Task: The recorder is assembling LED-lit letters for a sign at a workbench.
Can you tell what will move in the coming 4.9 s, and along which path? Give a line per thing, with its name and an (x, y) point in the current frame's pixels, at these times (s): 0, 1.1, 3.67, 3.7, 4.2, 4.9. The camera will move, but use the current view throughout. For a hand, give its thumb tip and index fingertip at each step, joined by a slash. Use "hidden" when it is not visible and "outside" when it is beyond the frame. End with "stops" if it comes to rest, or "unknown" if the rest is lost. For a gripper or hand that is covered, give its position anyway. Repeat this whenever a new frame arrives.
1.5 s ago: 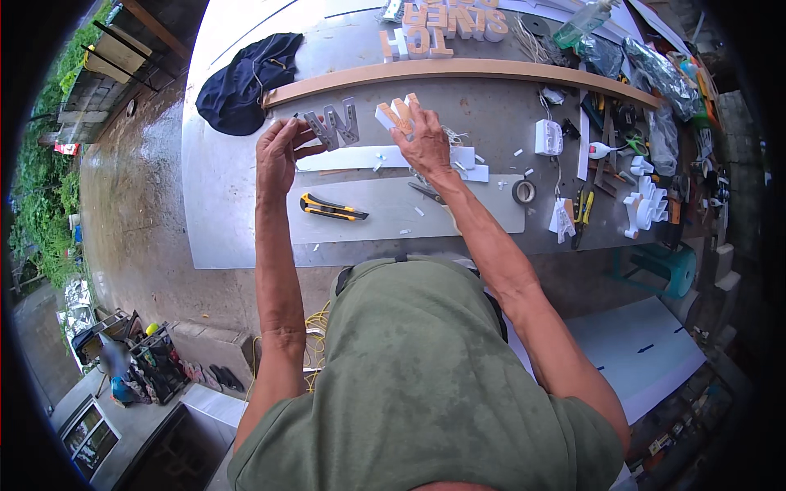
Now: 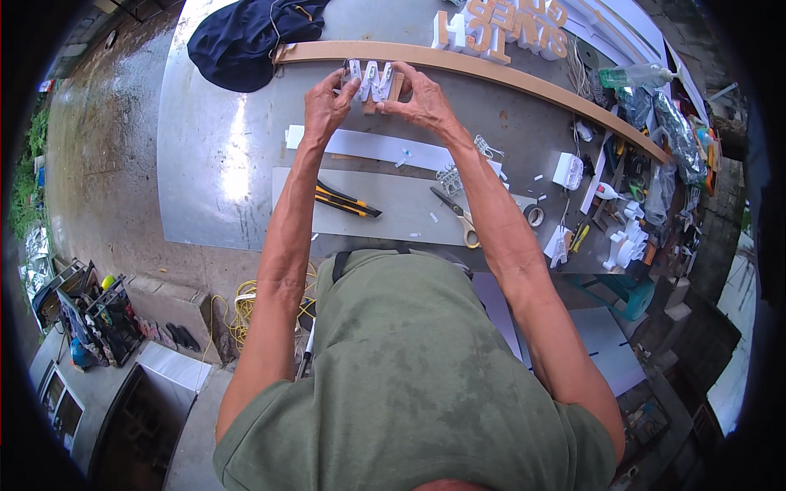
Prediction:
W-shaped backing plate with LEDs: (370, 80) (367, 79) (390, 78) (392, 77) (401, 79) (429, 77)
tan and white letter W shell: (383, 92) (365, 88) (388, 89) (389, 88) (400, 88) (426, 88)
letter A with LEDs: (559, 244) (559, 244) (435, 97) (438, 98) (435, 91) (458, 89)
left hand: (358, 81)/(349, 72) (352, 107)/(341, 79) (390, 111)/(369, 74) (389, 110)/(368, 74) (397, 104)/(384, 71) (424, 102)/(416, 73)
right hand: (382, 108)/(393, 66) (434, 135)/(453, 110) (446, 99)/(454, 102) (443, 101)/(456, 101) (433, 97)/(444, 86) (451, 106)/(464, 97)

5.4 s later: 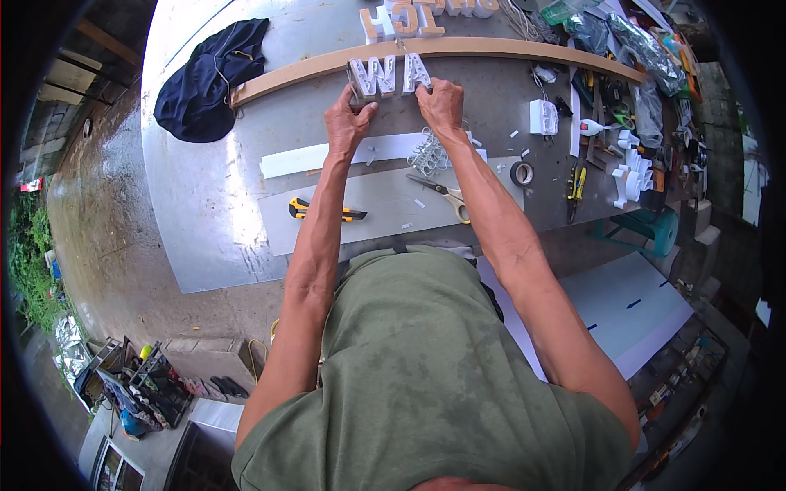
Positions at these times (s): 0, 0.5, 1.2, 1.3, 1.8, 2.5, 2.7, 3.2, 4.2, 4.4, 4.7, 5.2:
cream-handled scissors: (443, 191) (443, 191) (462, 200) (482, 199) (528, 183) stops
tan and white letter T shell: (430, 22) (430, 22) (430, 22) (430, 22) (430, 22) (428, 23) (444, 10) (411, 76) (462, 65) (463, 67) (466, 52) (431, 143)
flat white T backing plate: hidden hidden hidden hidden hidden hidden hidden (422, 39) (439, 37) (440, 34) (453, 16) (490, 116)
left hand: (378, 105)/(361, 84) (333, 160)/(327, 150) (404, 192)/(401, 175) (406, 192)/(402, 175) (408, 184)/(403, 172) (404, 123)/(398, 110) (412, 70)/(399, 57) (428, 85)/(419, 78) (453, 85)/(443, 71) (453, 87)/(443, 72) (463, 76)/(448, 54) (416, 145)/(413, 131)
right hand: (421, 86)/(428, 90) (477, 117)/(480, 111) (477, 219)/(484, 201) (491, 218)/(500, 202) (496, 116)/(500, 102) (433, 26)/(442, 32) (448, 24)/(452, 31) (425, 34)/(438, 34) (442, 42)/(440, 33) (452, 40)/(454, 31) (464, 28)/(467, 22) (482, 138)/(474, 134)

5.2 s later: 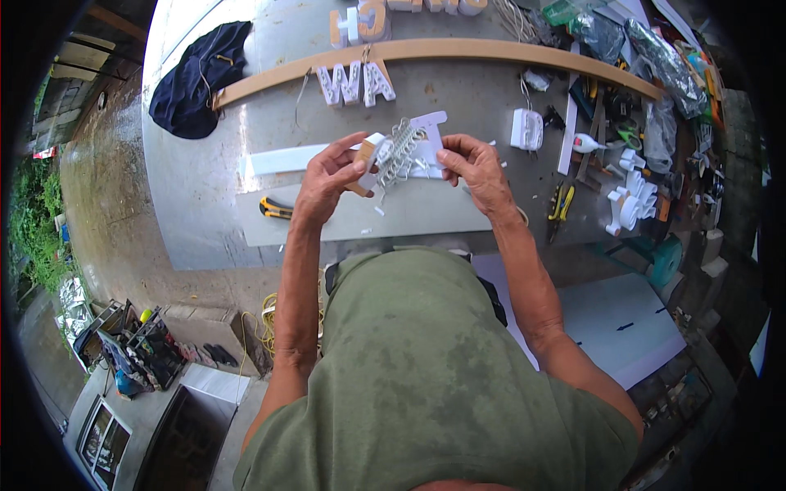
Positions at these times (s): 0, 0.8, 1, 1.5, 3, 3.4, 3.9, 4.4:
tan and white letter T shell: (367, 164) (326, 258) (335, 263) (377, 243) (478, 130) stops
flat white T backing plate: (432, 137) (357, 231) (351, 224) (359, 260) stops
short string of white LED modules: hidden hidden hidden hidden hidden (388, 170) (386, 172) (419, 191)
left hand: (362, 161)/(369, 143) (333, 254)/(335, 242) (344, 258)/(344, 245) (375, 231)/(372, 206) (364, 196)/(353, 182) (385, 172)/(371, 162) (375, 175)/(373, 171) (399, 189)/(408, 179)
right hand: (440, 153)/(435, 148) (371, 226)/(375, 218) (371, 217)/(378, 210) (396, 245)/(400, 231) (466, 202)/(467, 198) (410, 191)/(409, 183) (409, 175)/(406, 161) (432, 198)/(431, 192)

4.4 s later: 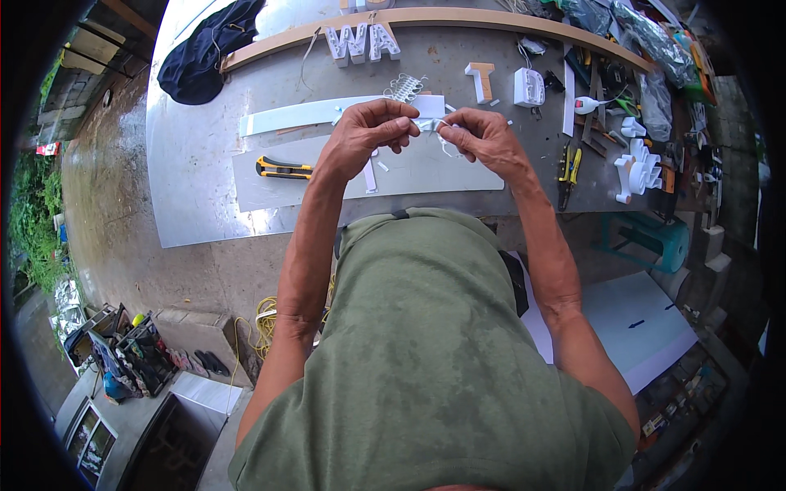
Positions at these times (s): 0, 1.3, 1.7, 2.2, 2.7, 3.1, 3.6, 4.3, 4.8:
short string of white LED modules: (426, 126) (426, 170) (426, 167) (432, 164) (430, 165) (430, 164) (428, 156) (431, 151) (428, 146)
left hand: (406, 119)/(414, 115) (435, 155)/(436, 155) (437, 160)/(438, 161) (438, 152)/(434, 142) (430, 148)/(429, 145) (435, 151)/(436, 143) (415, 131)/(417, 133) (419, 140)/(427, 131) (426, 147)/(430, 150)
right hand: (441, 131)/(439, 132) (442, 146)/(439, 138) (441, 152)/(439, 148) (445, 148)/(445, 144) (440, 150)/(442, 147) (440, 146)/(440, 145) (449, 141)/(445, 146) (455, 140)/(450, 142) (441, 138)/(438, 140)

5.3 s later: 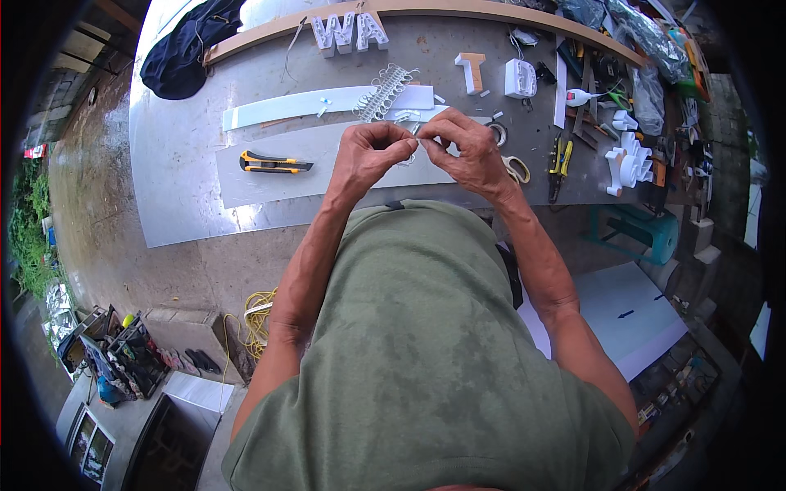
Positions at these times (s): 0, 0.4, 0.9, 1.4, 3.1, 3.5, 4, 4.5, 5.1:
short string of white LED modules: (410, 140) (410, 137) (407, 128) (405, 141) (425, 159) (429, 150) (430, 151) (431, 146) (434, 133)
short piece of thin wire: hidden hidden hidden hidden hidden hidden outside outside (497, 62)
left hand: (413, 144)/(413, 144) (416, 145)/(415, 144) (414, 141)/(413, 142) (406, 130)/(402, 130) (426, 151)/(424, 151) (426, 145)/(425, 146) (425, 144)/(421, 145) (424, 136)/(423, 139) (431, 117)/(432, 121)
right hand: (426, 143)/(424, 134) (427, 145)/(428, 138) (477, 101)/(481, 101) (420, 159)/(425, 136) (536, 113)/(539, 111) (534, 6)/(532, 3) outside outside (502, 39)/(497, 36)

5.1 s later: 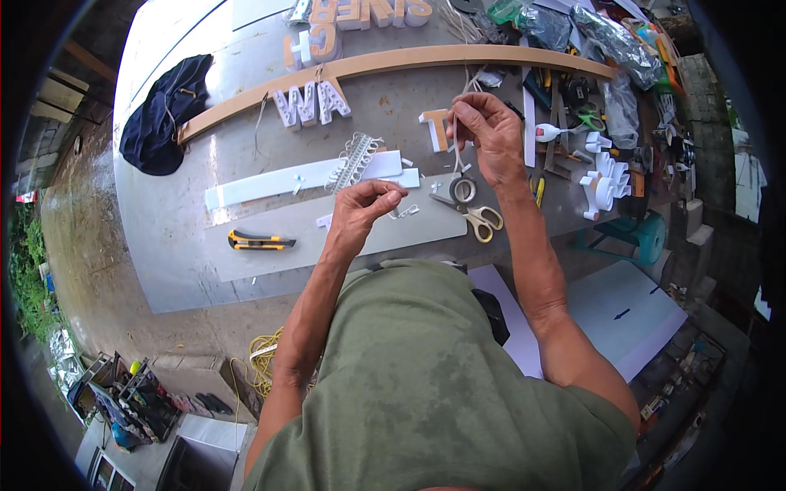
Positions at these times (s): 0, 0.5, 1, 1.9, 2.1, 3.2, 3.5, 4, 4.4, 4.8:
short string of white LED modules: (402, 210) (402, 236) (396, 236) (401, 252) (400, 248) (388, 238) (384, 239) (398, 239) (413, 243) (419, 241)
short piece of thin wire: (457, 133) (418, 228) (426, 229) (413, 245) (409, 251) (393, 267) (392, 262) (408, 253) (419, 241) (425, 243)
left hand: (398, 196)/(400, 196) (413, 253)/(415, 242) (398, 232)/(403, 224) (408, 243)/(412, 235) (408, 242)/(412, 233) (387, 225)/(394, 218) (385, 221)/(392, 213) (405, 220)/(404, 223) (416, 229)/(413, 232) (422, 237)/(419, 236)
right hand: (461, 107)/(456, 102) (425, 201)/(423, 200) (435, 215)/(443, 192) (424, 239)/(425, 230) (421, 239)/(424, 231) (437, 230)/(439, 222) (445, 222)/(444, 214) (428, 248)/(427, 245) (430, 243)/(429, 239) (431, 243)/(432, 239)

